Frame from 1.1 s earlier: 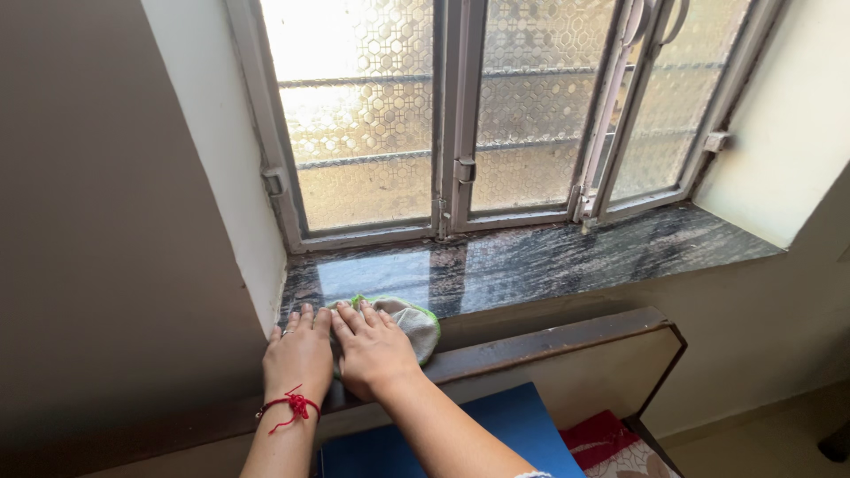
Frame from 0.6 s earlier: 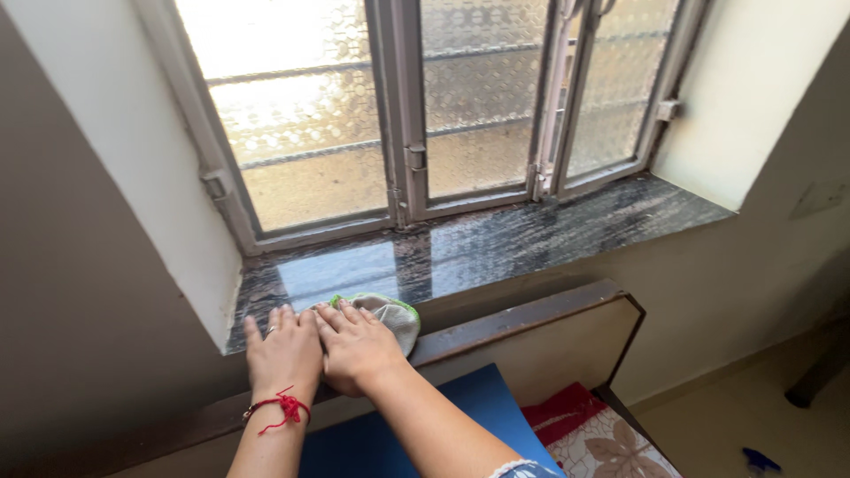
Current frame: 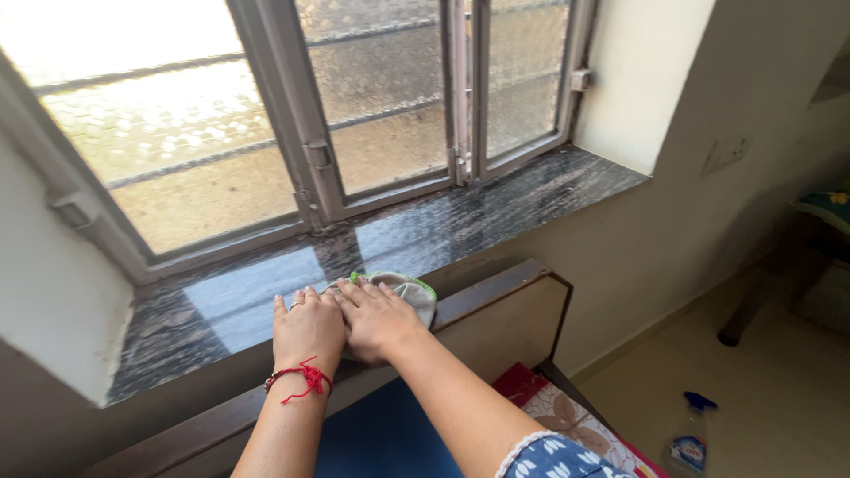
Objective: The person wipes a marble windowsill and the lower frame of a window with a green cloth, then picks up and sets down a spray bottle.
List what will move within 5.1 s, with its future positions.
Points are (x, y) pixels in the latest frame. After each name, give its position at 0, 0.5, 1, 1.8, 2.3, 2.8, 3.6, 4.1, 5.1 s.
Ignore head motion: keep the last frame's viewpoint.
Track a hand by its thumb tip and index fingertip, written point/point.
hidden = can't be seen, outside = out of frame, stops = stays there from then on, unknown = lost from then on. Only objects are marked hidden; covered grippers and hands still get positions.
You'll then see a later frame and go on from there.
grey cloth with green trim: (393, 301) (439, 277) (430, 269) outside (259, 140) (292, 179) (85, 176) (188, 239) hidden
left hand: (327, 308)/(323, 291) (383, 280)/(377, 263) (371, 258)/(365, 257) (297, 165)/(272, 121) (289, 193)/(270, 156) (276, 231)/(263, 206) (91, 229)/(43, 208) (81, 218)/(37, 210) (304, 207)/(274, 167)
right hand: (338, 319)/(332, 289) (390, 286)/(385, 262) (420, 268)/(402, 245) (218, 7)/outside (258, 145)/(260, 140) (280, 188)/(275, 176) (106, 208)/(62, 163) (146, 279)/(125, 256) (322, 233)/(318, 230)

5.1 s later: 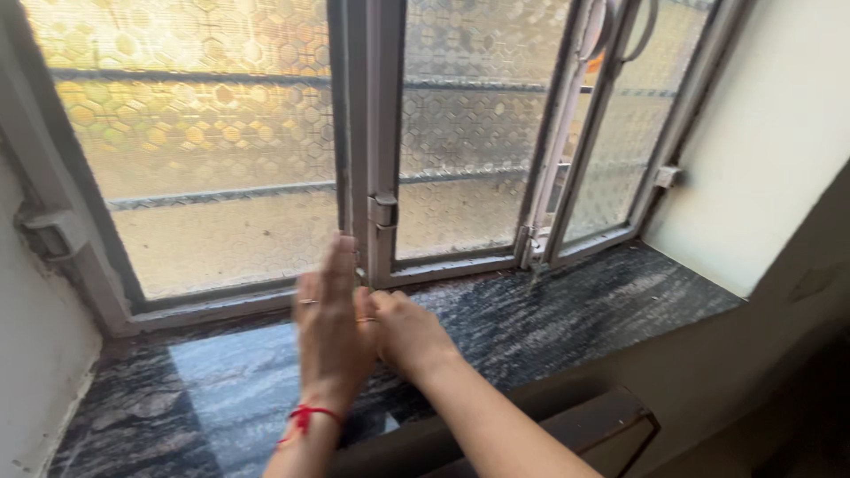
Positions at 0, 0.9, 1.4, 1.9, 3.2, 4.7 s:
grey cloth with green trim: hidden (137, 340) (147, 383) (162, 441) (472, 344) outside
left hand: (365, 293)/(342, 239) (104, 356)/(92, 316) (148, 369)/(127, 346) (177, 386)/(161, 370) (450, 369)/(437, 347) outside/(403, 406)
right hand: (373, 323)/(368, 317) (72, 420)/(72, 373) outside outside (496, 364)/(469, 342) (430, 474)/(401, 435)

